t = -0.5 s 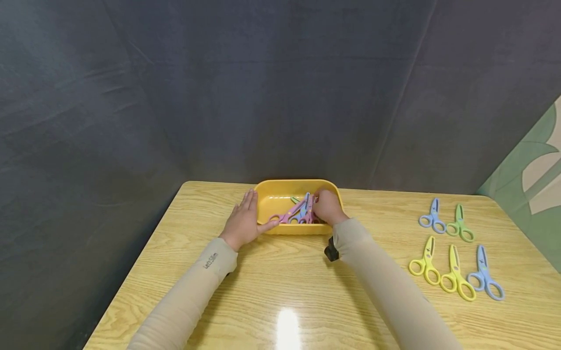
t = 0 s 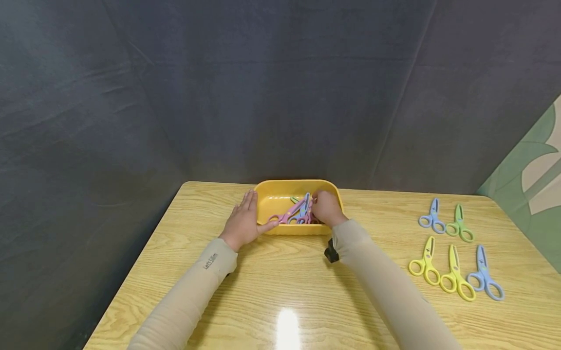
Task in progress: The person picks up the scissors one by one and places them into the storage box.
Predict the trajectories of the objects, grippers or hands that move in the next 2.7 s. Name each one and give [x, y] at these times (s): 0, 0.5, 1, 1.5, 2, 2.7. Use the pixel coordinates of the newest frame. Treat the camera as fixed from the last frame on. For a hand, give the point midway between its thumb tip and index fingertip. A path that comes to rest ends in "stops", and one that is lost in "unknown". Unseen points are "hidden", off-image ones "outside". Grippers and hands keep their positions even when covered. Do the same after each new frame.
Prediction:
right hand: [320, 201] [318, 197] [319, 192] [328, 192] [344, 199] [366, 203]

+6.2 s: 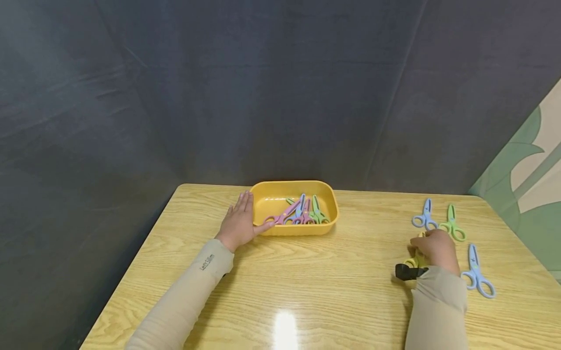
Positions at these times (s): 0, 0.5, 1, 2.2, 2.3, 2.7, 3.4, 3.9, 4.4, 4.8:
yellow scissors: [418, 256] [414, 249] [412, 247] [403, 229] [402, 228] [397, 222] [389, 209] [380, 202] [367, 197] [357, 191]
right hand: [425, 245] [426, 230] [425, 221] [427, 204] [427, 202] [422, 199] [410, 193] [400, 188] [384, 183] [368, 174]

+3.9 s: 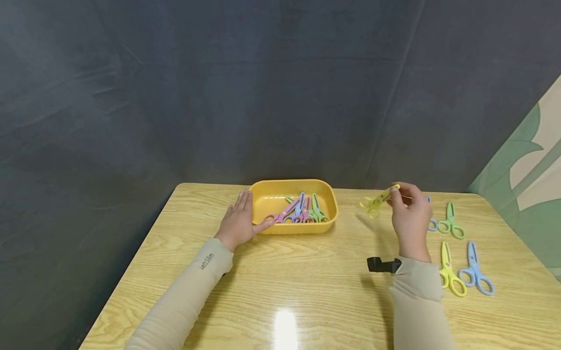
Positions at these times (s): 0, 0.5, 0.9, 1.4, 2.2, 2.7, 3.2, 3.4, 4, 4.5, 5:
yellow scissors: [380, 200] [366, 195] [356, 190] [333, 187] [310, 200] [294, 204] [284, 207] [281, 208] [278, 209] [278, 210] [274, 212]
right hand: [399, 186] [383, 182] [368, 173] [342, 169] [319, 175] [307, 182] [298, 185] [296, 187] [295, 189] [297, 192] [300, 198]

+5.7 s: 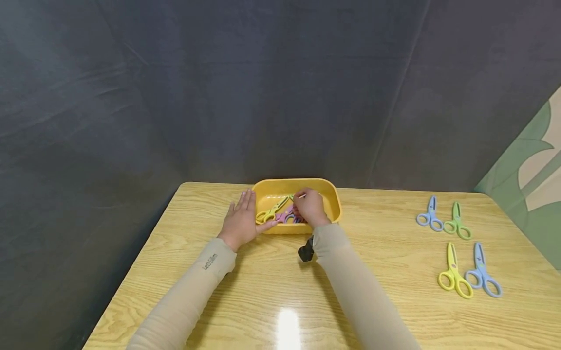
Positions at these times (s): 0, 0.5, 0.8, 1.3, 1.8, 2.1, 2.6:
right hand: [300, 198] [298, 198] [298, 198] [295, 194] [296, 196] [311, 193] [361, 178]

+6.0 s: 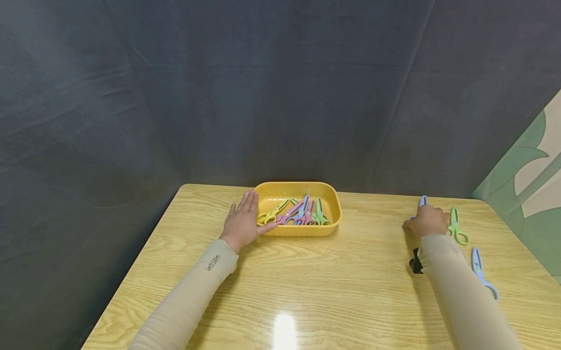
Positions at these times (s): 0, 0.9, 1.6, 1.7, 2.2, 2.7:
blue scissors: [422, 208] [405, 201] [380, 198] [377, 197] [364, 193] hidden
right hand: [419, 225] [406, 217] [383, 211] [379, 210] [366, 202] unknown

